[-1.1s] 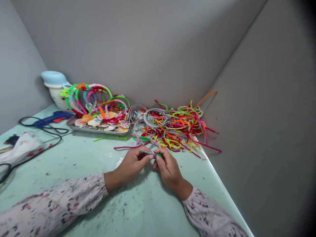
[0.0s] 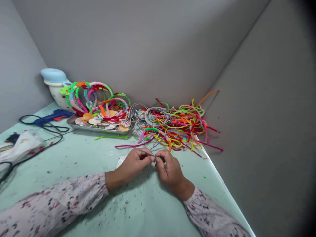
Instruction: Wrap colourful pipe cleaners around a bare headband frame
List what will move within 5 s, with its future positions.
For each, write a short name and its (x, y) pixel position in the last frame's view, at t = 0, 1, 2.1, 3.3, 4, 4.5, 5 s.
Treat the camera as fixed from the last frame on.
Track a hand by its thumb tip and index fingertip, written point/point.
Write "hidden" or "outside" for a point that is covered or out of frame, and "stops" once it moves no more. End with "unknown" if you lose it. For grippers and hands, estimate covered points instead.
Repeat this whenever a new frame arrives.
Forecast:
partly wrapped wire headband: (153, 130) (154, 126) (155, 125) (151, 136) stops
purple pipe cleaner: (153, 157) (145, 169) (144, 171) (145, 183) (146, 180) (145, 179) (144, 175)
left hand: (155, 158)/(154, 163) (153, 155)/(148, 163) (152, 156)/(148, 163) (153, 156)/(153, 155) (154, 156)/(152, 158) (154, 156)/(152, 158) (154, 156)/(149, 160)

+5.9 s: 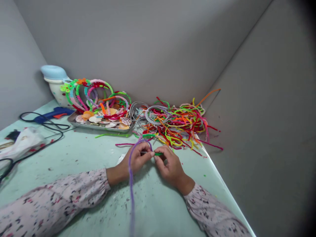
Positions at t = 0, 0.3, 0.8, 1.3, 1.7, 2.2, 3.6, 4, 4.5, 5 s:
purple pipe cleaner: (130, 172) (128, 170) (119, 155) (118, 146) (124, 126) (126, 129) (139, 126) (146, 122) (147, 122) (149, 129)
left hand: (154, 153)/(149, 156) (154, 152)/(149, 156) (153, 152)/(148, 157) (153, 151)/(148, 157) (153, 151)/(147, 157) (152, 149)/(149, 156) (153, 151)/(155, 153) (152, 151)/(154, 154) (152, 151)/(155, 153) (153, 152)/(154, 156)

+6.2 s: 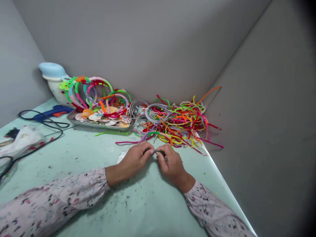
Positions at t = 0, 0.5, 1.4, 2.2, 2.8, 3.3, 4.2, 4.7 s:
partly wrapped wire headband: (153, 133) (153, 133) (156, 132) (163, 127) (160, 129) (151, 134) stops
purple pipe cleaner: (146, 136) (145, 137) (151, 156) (147, 145) (139, 151) (127, 162) (130, 168) (134, 164)
left hand: (153, 150)/(154, 154) (153, 150)/(152, 157) (150, 150)/(155, 141) (151, 150)/(151, 148) (149, 145)/(155, 138) (152, 150)/(157, 147) (154, 151)/(156, 149) (154, 152)/(155, 151)
right hand: (159, 153)/(157, 152) (159, 154)/(156, 152) (162, 151)/(160, 148) (174, 142)/(174, 141) (165, 150)/(164, 146) (160, 153)/(157, 151) stops

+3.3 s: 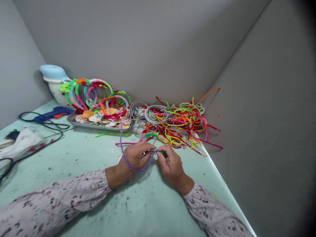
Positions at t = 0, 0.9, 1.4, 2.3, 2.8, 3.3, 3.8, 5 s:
purple pipe cleaner: (127, 163) (130, 169) (134, 165) (134, 143) (135, 140) (135, 134) (134, 134) (134, 139)
left hand: (151, 151)/(157, 148) (154, 153)/(156, 150) (153, 153)/(155, 152) (152, 153)/(153, 154) (153, 152)/(154, 153) (153, 153)/(153, 155) (153, 153)/(152, 156) (152, 152)/(149, 158)

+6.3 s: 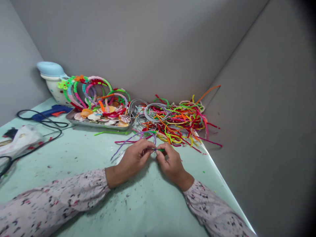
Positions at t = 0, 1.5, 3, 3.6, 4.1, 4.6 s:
purple pipe cleaner: (135, 135) (135, 128) (143, 136) (143, 137) (143, 138) (149, 160)
left hand: (151, 151)/(155, 149) (151, 150)/(155, 149) (151, 150)/(153, 153) stops

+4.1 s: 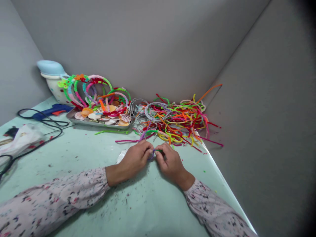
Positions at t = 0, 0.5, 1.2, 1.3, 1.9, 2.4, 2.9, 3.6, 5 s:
partly wrapped wire headband: (152, 131) (152, 131) (160, 126) (161, 125) (164, 125) (157, 127) (150, 130) (149, 132) (149, 133)
purple pipe cleaner: (143, 137) (149, 160) (148, 149) (147, 148) (148, 145) (139, 151) (135, 157) (129, 168) (136, 147)
left hand: (151, 150)/(152, 154) (152, 149)/(154, 154) (146, 141)/(144, 132) (147, 140)/(144, 132) (148, 152)/(156, 154) (150, 147)/(156, 140) (151, 149)/(155, 148) (154, 149)/(155, 149) (153, 151)/(155, 151)
right hand: (158, 153)/(155, 151) (158, 152)/(156, 150) (167, 145)/(166, 142) (168, 145)/(166, 142) (173, 140)/(172, 139) (164, 149)/(163, 147) (159, 152)/(157, 150) stops

